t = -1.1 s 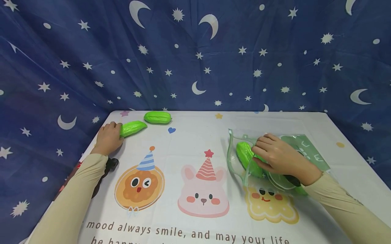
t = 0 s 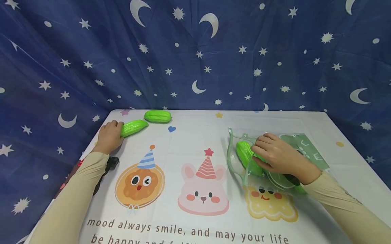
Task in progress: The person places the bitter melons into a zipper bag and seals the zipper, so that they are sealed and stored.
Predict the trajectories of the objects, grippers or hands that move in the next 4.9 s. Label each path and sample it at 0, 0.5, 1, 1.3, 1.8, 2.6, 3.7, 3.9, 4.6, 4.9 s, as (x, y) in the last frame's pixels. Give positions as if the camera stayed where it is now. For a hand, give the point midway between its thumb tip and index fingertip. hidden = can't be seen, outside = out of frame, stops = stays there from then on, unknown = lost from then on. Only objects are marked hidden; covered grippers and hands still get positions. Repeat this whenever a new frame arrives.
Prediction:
green toy bitter melon: (133, 127) (133, 128) (133, 126) (135, 124) (137, 125) (148, 123) (176, 127) (183, 130) (205, 143) (210, 146)
left hand: (122, 131) (123, 131) (124, 129) (126, 128) (129, 129) (142, 126) (168, 128) (174, 130) (195, 142) (201, 145)

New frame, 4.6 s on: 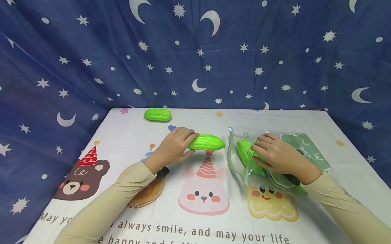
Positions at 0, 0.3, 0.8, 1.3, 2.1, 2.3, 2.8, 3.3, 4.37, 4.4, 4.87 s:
green toy bitter melon: (205, 142) (211, 146) (220, 148) (225, 150) (232, 153) (233, 153) (237, 155) (240, 154) (244, 154) stops
left hand: (196, 142) (202, 145) (211, 147) unknown

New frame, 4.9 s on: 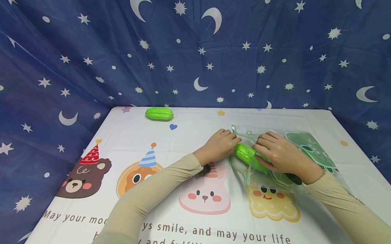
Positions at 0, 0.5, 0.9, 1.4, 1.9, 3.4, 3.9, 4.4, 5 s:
left hand: (236, 145) (230, 145) (218, 141) (196, 133) (180, 122) (163, 110) (157, 111) stops

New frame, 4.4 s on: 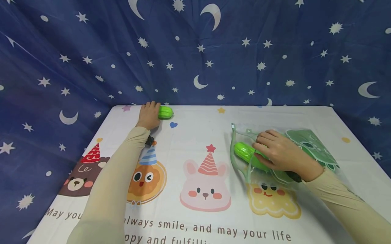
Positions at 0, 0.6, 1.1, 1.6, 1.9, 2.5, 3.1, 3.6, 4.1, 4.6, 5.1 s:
green toy bitter melon: (161, 112) (161, 113) (161, 113) (161, 113) (162, 113) (163, 111) (166, 109) (169, 109) (180, 113) (192, 121) (203, 130)
left hand: (157, 111) (155, 112) (155, 112) (155, 112) (155, 112) (156, 111) (159, 109) (163, 109) (174, 114) (184, 121) (195, 130)

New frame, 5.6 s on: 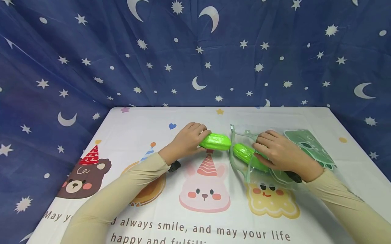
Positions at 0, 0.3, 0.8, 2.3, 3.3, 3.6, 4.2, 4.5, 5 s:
green toy bitter melon: (214, 142) (219, 147) (223, 149) (241, 147) (245, 156) (245, 156) (248, 155) (248, 154) (249, 158)
left hand: (207, 142) (211, 146) (215, 147) (233, 145) (238, 149) (239, 146) (242, 147) (239, 145) (236, 147)

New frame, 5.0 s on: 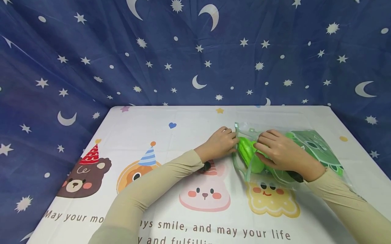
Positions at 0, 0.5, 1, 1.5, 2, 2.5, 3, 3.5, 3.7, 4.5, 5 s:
left hand: (236, 146) (235, 147) (229, 129) (230, 126) (229, 128) (228, 131) (228, 132) (225, 133) (225, 132) (229, 129) (232, 130)
right hand: (255, 150) (254, 150) (254, 152) (252, 159) (247, 170) (244, 177) (246, 178) (248, 181) (250, 180) (247, 153) (244, 139)

